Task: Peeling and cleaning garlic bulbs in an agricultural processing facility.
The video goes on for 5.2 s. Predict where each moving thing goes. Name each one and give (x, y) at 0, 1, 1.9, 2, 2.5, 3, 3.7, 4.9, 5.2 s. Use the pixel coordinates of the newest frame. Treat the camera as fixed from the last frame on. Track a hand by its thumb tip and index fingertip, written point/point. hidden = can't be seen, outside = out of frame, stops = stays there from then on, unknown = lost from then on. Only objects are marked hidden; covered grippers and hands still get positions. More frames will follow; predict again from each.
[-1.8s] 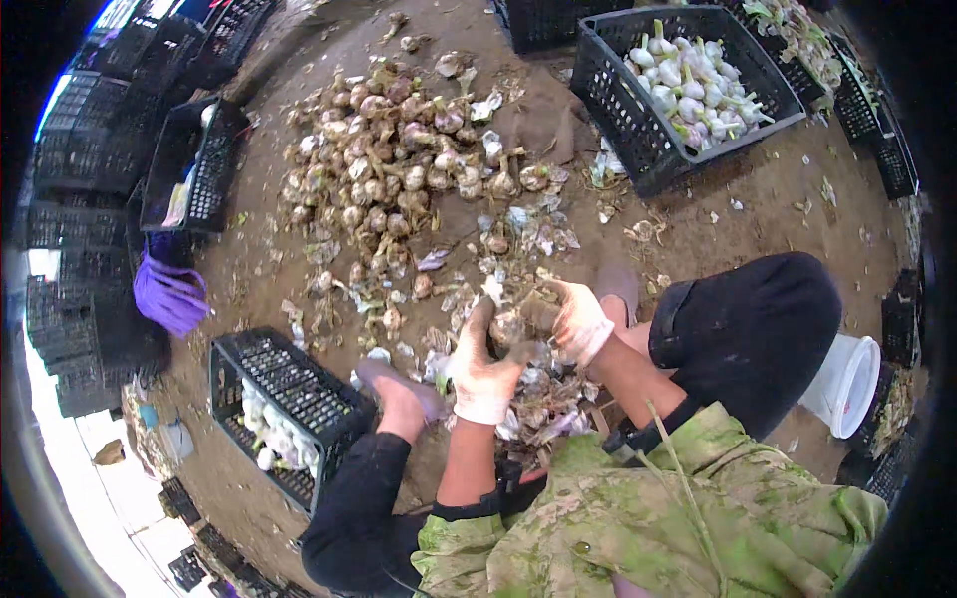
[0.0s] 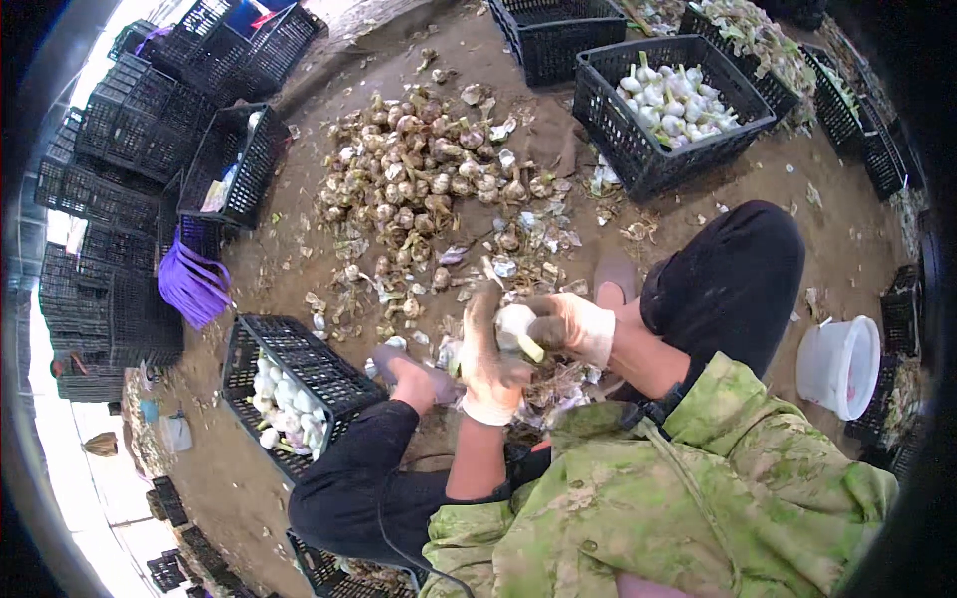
garlic bulb: (516, 324) (530, 313) (532, 299) (533, 301) (552, 284) hidden hidden hidden hidden
garlic bulb: hidden hidden hidden hidden hidden hidden (465, 229) (514, 316) (501, 310)
left hand: (527, 350)/(477, 290) (481, 323)/(477, 317) (517, 318)/(507, 310) (509, 314)/(503, 307) (428, 338)/(418, 326) (466, 276)/(441, 264) (464, 236)/(456, 226) (489, 320)/(487, 298) (494, 305)/(484, 290)
right hand: (526, 333)/(510, 314) (549, 320)/(520, 291) (527, 321)/(530, 281) (535, 318)/(530, 282) (572, 239)/(548, 259) (518, 304)/(513, 309) (535, 276)/(523, 275) (537, 277)/(523, 288) (505, 303)/(496, 303)

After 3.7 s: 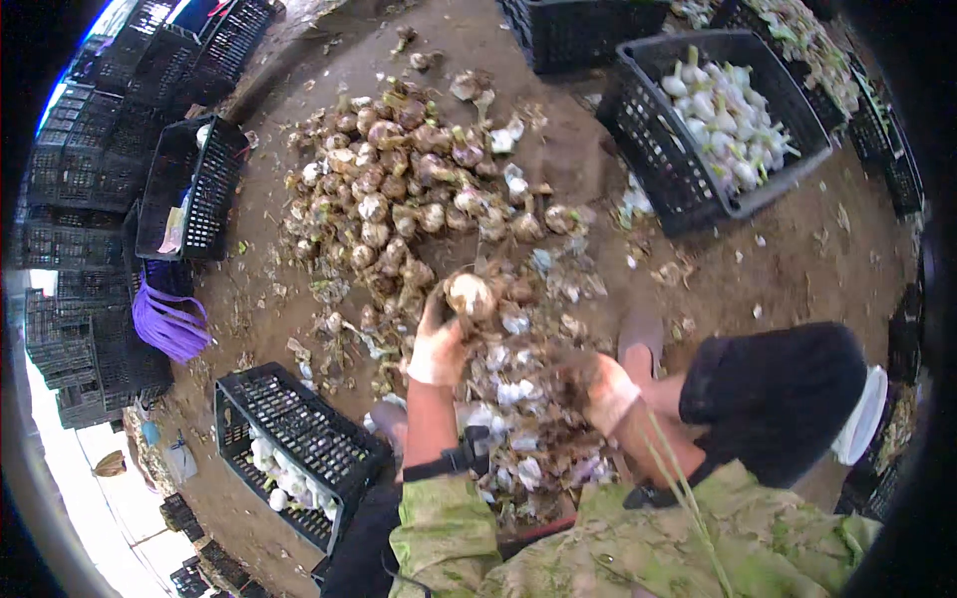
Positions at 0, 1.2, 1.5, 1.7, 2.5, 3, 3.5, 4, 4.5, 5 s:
garlic bulb: (470, 296) (535, 416) (519, 406) (457, 440) (561, 442) (553, 444) (509, 449) hidden hidden hidden
garlic bulb: hidden hidden hidden hidden hidden hidden hidden hidden (428, 219) (543, 425)
left hand: (469, 316)/(456, 284) (509, 434)/(504, 402) (512, 404)/(498, 380) (418, 440)/(433, 401) (526, 462)/(522, 460) (440, 482)/(434, 445) (515, 457)/(483, 426) (412, 325)/(386, 306) (429, 223)/(419, 195) (561, 439)/(522, 390)
right hand: (561, 369)/(545, 359) (563, 365)/(544, 377) (526, 405)/(513, 399) (569, 357)/(561, 346) (565, 467)/(552, 415) (571, 471)/(541, 420) (563, 442)/(532, 419) (548, 411)/(531, 387) (538, 386)/(526, 371) (563, 411)/(543, 395)

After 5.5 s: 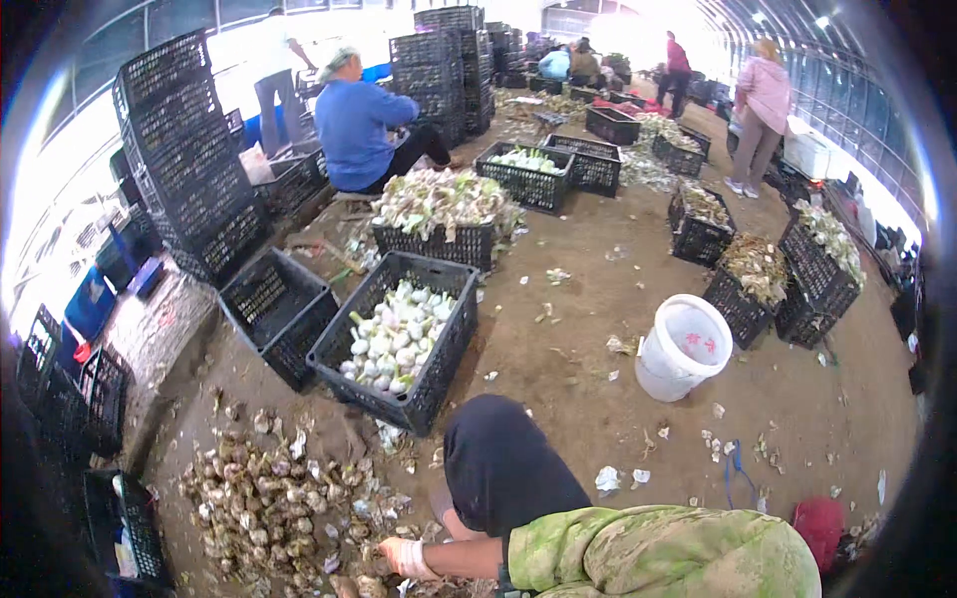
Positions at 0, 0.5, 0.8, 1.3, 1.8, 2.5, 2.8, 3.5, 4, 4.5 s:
garlic bulb: (368, 580) (371, 575) outside (373, 575) (403, 588) (392, 574) (375, 425) hidden hidden hidden
garlic bulb: hidden hidden hidden hidden hidden hidden hidden (297, 509) (384, 574) outside
left hand: (370, 588)/(351, 576) (364, 592)/(363, 578) outside/(347, 590) outside/(352, 585) (373, 595)/(367, 594) (383, 595)/(372, 592) (375, 590)/(372, 590) (307, 517)/(290, 514) (396, 583)/(357, 572) outside
right hand: (362, 562)/(357, 555) (395, 563)/(375, 551) (378, 537)/(373, 542) (388, 588)/(366, 565) (415, 595)/(383, 583) (408, 576)/(399, 576) (400, 488)/(382, 488) (401, 551)/(396, 551) (371, 564)/(369, 556) (383, 587)/(380, 585)

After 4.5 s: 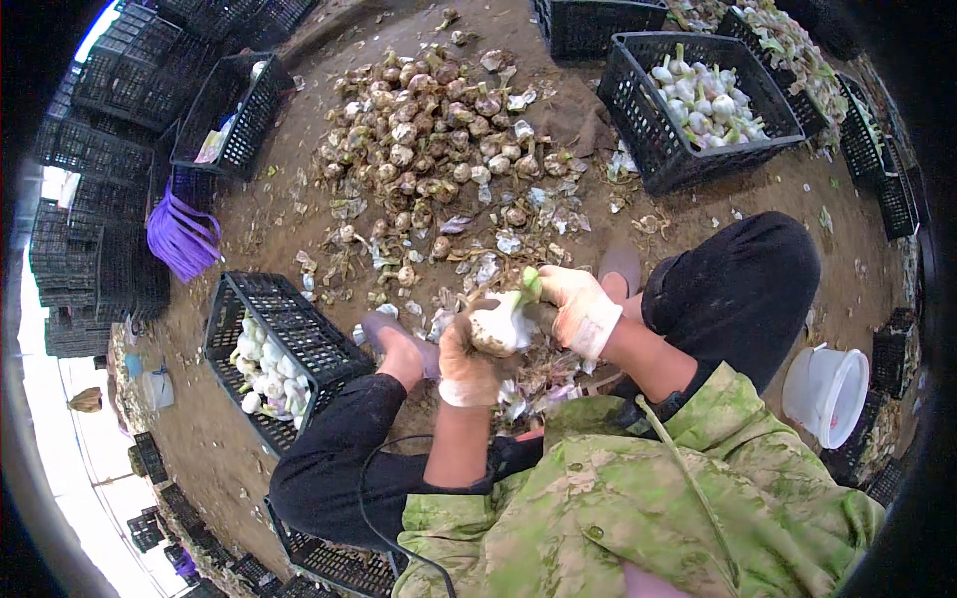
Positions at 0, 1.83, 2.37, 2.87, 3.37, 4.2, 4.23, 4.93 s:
garlic bulb: (498, 324) (447, 327) (531, 326) (524, 306) (526, 301) hidden hidden hidden
purplish garlic bulb: hidden hidden hidden hidden hidden (436, 192) (436, 192) (500, 298)
left hand: (463, 312)/(490, 296) (429, 332)/(422, 282) (490, 291)/(487, 288) (389, 304)/(383, 290) (439, 319)/(414, 293) (443, 223)/(425, 212) (442, 214)/(423, 203) (513, 292)/(481, 255)
right hand: (523, 296)/(519, 291) (539, 337)/(535, 294) (536, 353)/(518, 303) (555, 302)/(518, 295) (534, 327)/(517, 295) (531, 298)/(525, 291) (534, 298)/(529, 291) (532, 279)/(533, 268)

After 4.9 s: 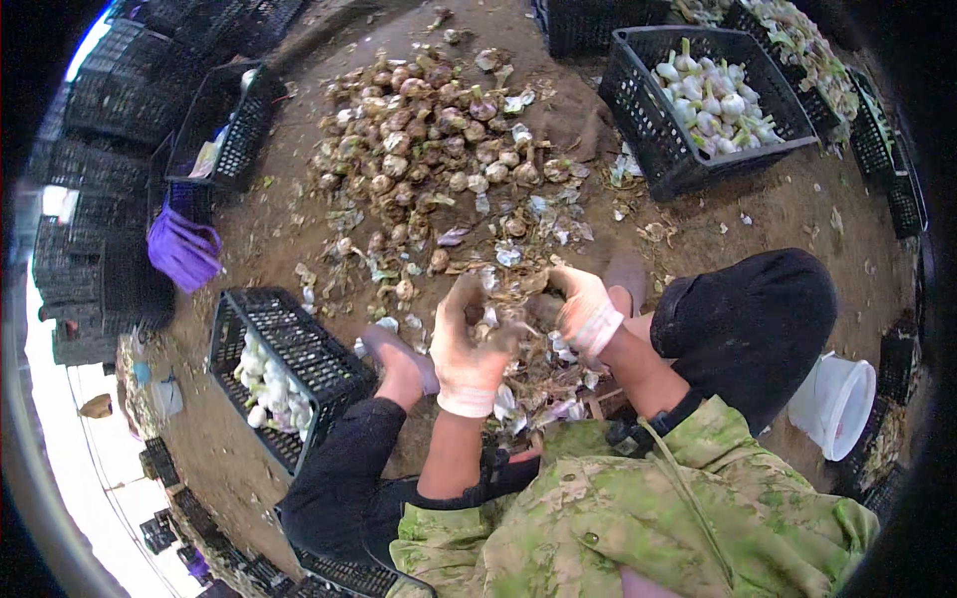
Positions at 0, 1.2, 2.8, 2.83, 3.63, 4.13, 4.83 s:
purplish garlic bulb: (496, 321) (504, 347) (502, 326) (503, 326) (535, 331) (540, 344) (670, 164)
left hand: (507, 321)/(474, 283) (530, 366)/(496, 330) (515, 368)/(484, 319) (515, 371)/(486, 321) (508, 363)/(503, 351) (487, 339)/(482, 328) (498, 333)/(485, 316)
right hand: (528, 304)/(530, 290) (539, 334)/(520, 326) (537, 300)/(523, 290) (536, 296)/(523, 287) (531, 360)/(526, 322) (548, 383)/(527, 334) (667, 208)/(629, 195)

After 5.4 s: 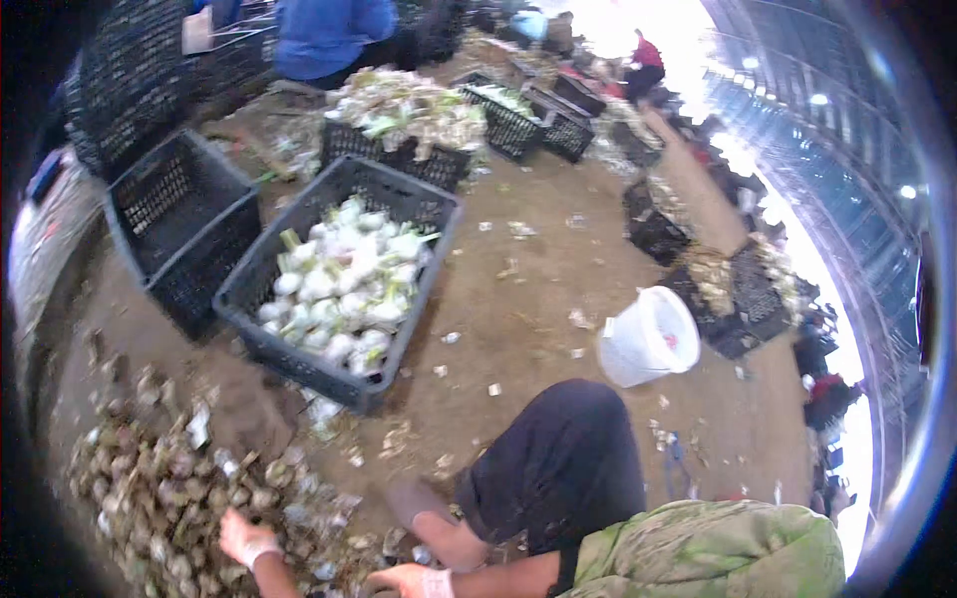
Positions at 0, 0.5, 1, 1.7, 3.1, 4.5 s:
left hand: (256, 531)/(232, 519) outside outside outside outside (237, 492)/(214, 498)
right hand: (382, 580)/(365, 576) (371, 576)/(358, 579) outside outside (376, 563)/(369, 555) (395, 597)/(387, 584)

